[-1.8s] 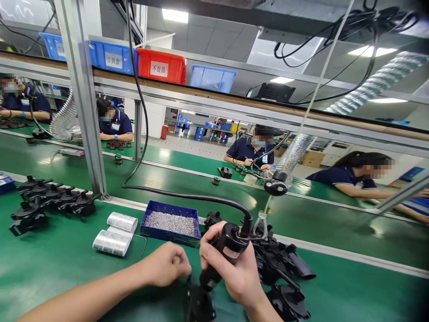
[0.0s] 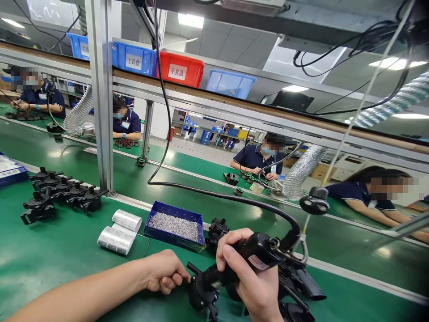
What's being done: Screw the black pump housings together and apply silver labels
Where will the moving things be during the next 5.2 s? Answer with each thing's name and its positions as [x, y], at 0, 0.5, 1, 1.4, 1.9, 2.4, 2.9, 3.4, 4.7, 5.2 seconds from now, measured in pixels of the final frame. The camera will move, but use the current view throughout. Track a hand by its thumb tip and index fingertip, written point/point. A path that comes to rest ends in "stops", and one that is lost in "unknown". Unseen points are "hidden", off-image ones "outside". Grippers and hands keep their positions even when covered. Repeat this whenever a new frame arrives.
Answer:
black electric screwdriver: [241, 260] [236, 258] [225, 250] [217, 244] [225, 245] [230, 244] [224, 244] stops
right hand: [222, 245]/[227, 244] [218, 240]/[221, 239] [209, 246]/[211, 238] [220, 244]/[207, 222] [228, 235]/[214, 227] [231, 230]/[208, 223] [223, 228]/[203, 222] [222, 227]/[204, 222] [236, 236]/[207, 218] [229, 234]/[202, 216]

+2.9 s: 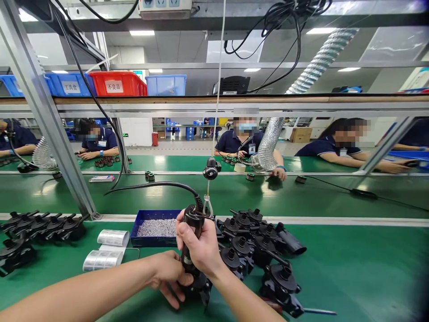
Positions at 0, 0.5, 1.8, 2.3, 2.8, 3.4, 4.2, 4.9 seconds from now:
black electric screwdriver: [191, 236] [191, 236] [195, 235] [194, 237] [193, 234] [196, 242] [199, 245] [214, 230]
right hand: [178, 223]/[177, 221] [179, 221]/[178, 221] [192, 226]/[179, 216] [188, 226]/[175, 216] [176, 222]/[179, 217] [183, 239]/[183, 236] [179, 251]/[187, 253] [198, 228]/[201, 225]

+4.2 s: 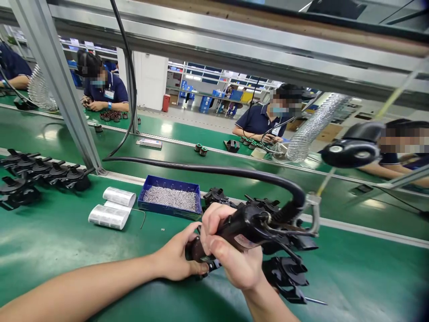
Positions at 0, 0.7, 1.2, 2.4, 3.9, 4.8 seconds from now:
black electric screwdriver: [231, 233] [250, 218] [250, 220] [257, 236] [244, 224] [234, 228]
black pump housing: [200, 259] [199, 249] [201, 252] [193, 242] [202, 263] [200, 266]
left hand: [211, 272]/[211, 233] [206, 267]/[198, 224] [207, 271]/[202, 228] [197, 255]/[194, 217] [210, 291]/[202, 243] [210, 295]/[204, 247]
right hand: [205, 235]/[209, 235] [231, 212]/[229, 207] [225, 223]/[229, 221] [243, 235]/[241, 227] [229, 219]/[229, 214] [209, 235]/[214, 232]

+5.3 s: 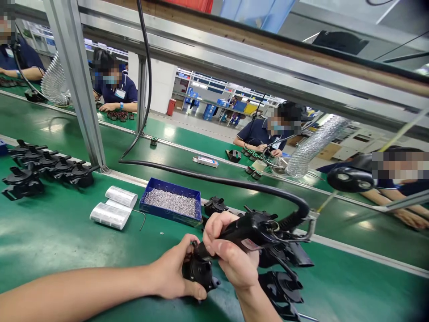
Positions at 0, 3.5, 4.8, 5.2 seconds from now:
black electric screwdriver: [235, 237] [219, 214] stops
black pump housing: [199, 272] [171, 222] [174, 225] [170, 225]
left hand: [206, 305]/[202, 253] [180, 213]/[178, 208] [178, 212]/[172, 206] [177, 214]/[171, 215]

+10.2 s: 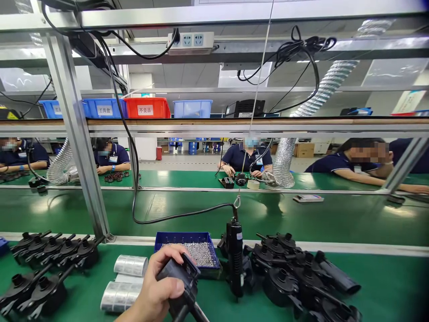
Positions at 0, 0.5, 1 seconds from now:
black pump housing: [180, 288] [180, 292] outside
left hand: [177, 287]/[178, 265] [181, 290]/[181, 270] outside

